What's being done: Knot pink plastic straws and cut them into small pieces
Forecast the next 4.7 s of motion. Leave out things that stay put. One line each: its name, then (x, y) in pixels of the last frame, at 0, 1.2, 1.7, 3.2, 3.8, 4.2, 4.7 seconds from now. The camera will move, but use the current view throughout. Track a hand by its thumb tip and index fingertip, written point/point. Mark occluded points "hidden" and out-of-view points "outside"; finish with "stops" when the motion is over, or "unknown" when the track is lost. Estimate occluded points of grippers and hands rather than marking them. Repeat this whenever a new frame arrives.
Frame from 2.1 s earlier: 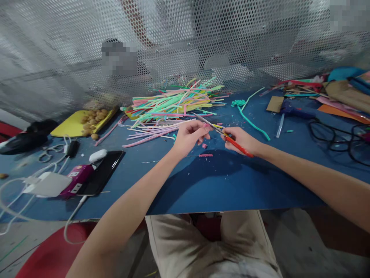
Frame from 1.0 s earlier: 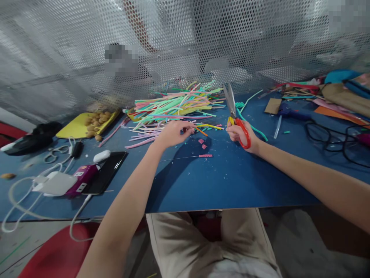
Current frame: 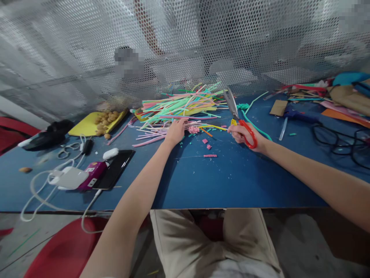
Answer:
red and yellow handled scissors: (238, 120) (233, 125) (232, 127) (232, 126) (244, 126) (252, 126) (252, 126)
short pink straw length: hidden hidden hidden (182, 113) (204, 127) (219, 137) (218, 137)
left hand: (184, 125)/(188, 121) (186, 126)/(190, 123) (181, 122)/(185, 121) (184, 114)/(186, 112) (207, 131)/(208, 130) (216, 138)/(220, 138) (201, 132)/(207, 135)
right hand: (229, 128)/(230, 133) (226, 133)/(228, 136) stops

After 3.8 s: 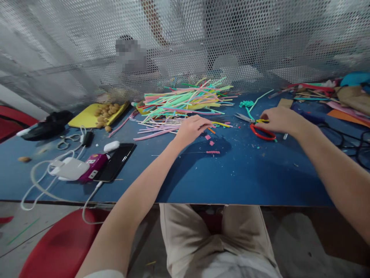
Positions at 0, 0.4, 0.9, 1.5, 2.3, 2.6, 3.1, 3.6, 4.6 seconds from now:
red and yellow handled scissors: (248, 123) (256, 123) stops
short pink straw length: (208, 123) (223, 134) (222, 134) (226, 137) (230, 134) stops
left hand: (210, 127)/(212, 126) (220, 135)/(224, 135) (204, 128)/(210, 132) (203, 138)/(215, 139) (210, 144)/(215, 144) (211, 142)/(213, 143) (208, 140)/(211, 139) (210, 143)/(208, 144) (207, 142)/(205, 143)

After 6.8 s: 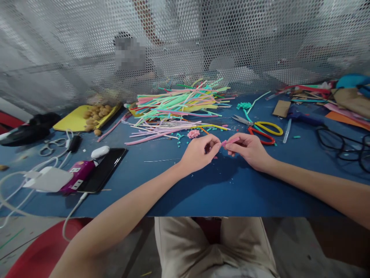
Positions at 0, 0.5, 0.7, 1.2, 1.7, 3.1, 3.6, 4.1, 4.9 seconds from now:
short pink straw length: (225, 143) (228, 142) (228, 142) (228, 140) (227, 142) (224, 147) stops
left hand: (222, 145)/(219, 148) (223, 146)/(220, 149) (223, 148)/(221, 150) (224, 149)/(221, 152) (221, 150)/(220, 153) (227, 151)/(226, 158) (224, 152)/(222, 159) (223, 154)/(220, 161) (225, 143)/(228, 159)

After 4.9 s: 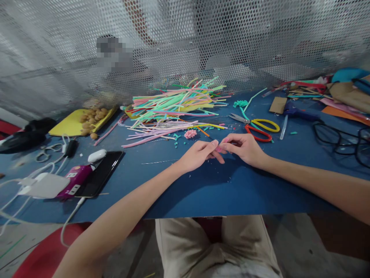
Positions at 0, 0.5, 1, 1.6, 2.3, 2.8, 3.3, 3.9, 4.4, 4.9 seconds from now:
red and yellow handled scissors: (251, 124) (251, 124) (251, 124) (251, 124) (248, 126) (255, 115) (249, 126) (241, 137) (260, 110) (239, 138)
short pink straw length: (219, 148) (220, 147) (222, 145) (216, 133) (208, 127) (203, 124) (203, 124) (200, 122) (200, 122) (203, 121)
long teal straw: (246, 117) (246, 117) (246, 117) (246, 117) (246, 117) (240, 106) (236, 142) (236, 141) (253, 117) (254, 121)
left hand: (221, 142)/(225, 159) (220, 141)/(220, 153) (226, 151)/(223, 155) (217, 141)/(216, 144) (206, 134)/(207, 137) (203, 131)/(201, 138) (203, 132)/(202, 138) (200, 131)/(198, 137) (201, 130)/(199, 136) (204, 131)/(205, 137)
right hand: (222, 146)/(222, 148) (223, 145)/(223, 147) (222, 147)/(223, 148) (235, 135)/(234, 130) (257, 133)/(253, 122) (247, 123)/(261, 126) unknown

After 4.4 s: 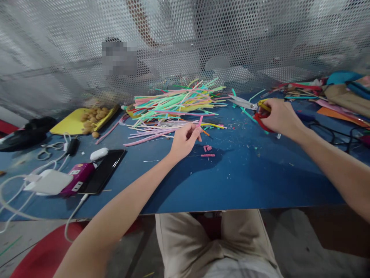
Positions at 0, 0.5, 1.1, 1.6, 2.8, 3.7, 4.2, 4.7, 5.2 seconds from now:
red and yellow handled scissors: (258, 110) (238, 135) (235, 145) (235, 145) (232, 146) (243, 121) (243, 122) (248, 119) (254, 117)
short pink straw length: (201, 121) (203, 120) (215, 132) (216, 132) (236, 130) stops
small pink straw knot: hidden hidden hidden hidden (211, 138) (208, 140) (203, 154) (204, 152) (204, 146)
left hand: (202, 129)/(200, 135) (205, 129)/(205, 135) (214, 139)/(212, 146) (215, 140)/(213, 146) (215, 139)/(215, 144) (210, 141)/(208, 145) (200, 141)/(202, 144) (202, 153)/(203, 154) (204, 152)/(209, 144)
right hand: (255, 118)/(259, 114) (231, 145)/(240, 140) (227, 160)/(234, 152) (229, 160)/(234, 151) (233, 155)/(235, 151) (236, 132)/(240, 129) (236, 132)/(240, 129) (237, 128)/(241, 125) (242, 124)/(247, 123)

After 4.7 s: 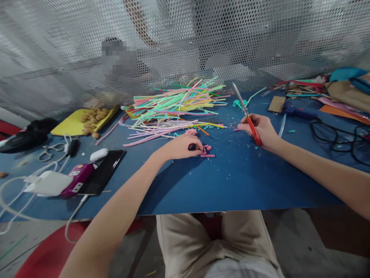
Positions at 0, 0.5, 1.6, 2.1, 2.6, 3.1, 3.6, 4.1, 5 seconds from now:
red and yellow handled scissors: (249, 118) (254, 116) (254, 117) (242, 115) (243, 117) (237, 125) stops
small pink straw knot: (203, 152) (204, 146) (203, 148) (203, 148) (202, 143) (210, 146) (208, 138) (218, 143) (221, 143)
left hand: (202, 153)/(203, 154) (204, 152)/(209, 144) (201, 150)/(201, 149) (201, 150)/(201, 150) (203, 142)/(203, 144) (211, 148)/(209, 147) (210, 141)/(208, 134) (223, 146)/(215, 132) (221, 144)/(219, 139)
right hand: (237, 128)/(241, 124) (243, 123)/(247, 122) (241, 124)/(246, 123) (241, 127)/(241, 121) (244, 126)/(247, 122) (238, 132)/(239, 127) (237, 134)/(244, 129) (223, 147)/(219, 145) (226, 144)/(225, 145)

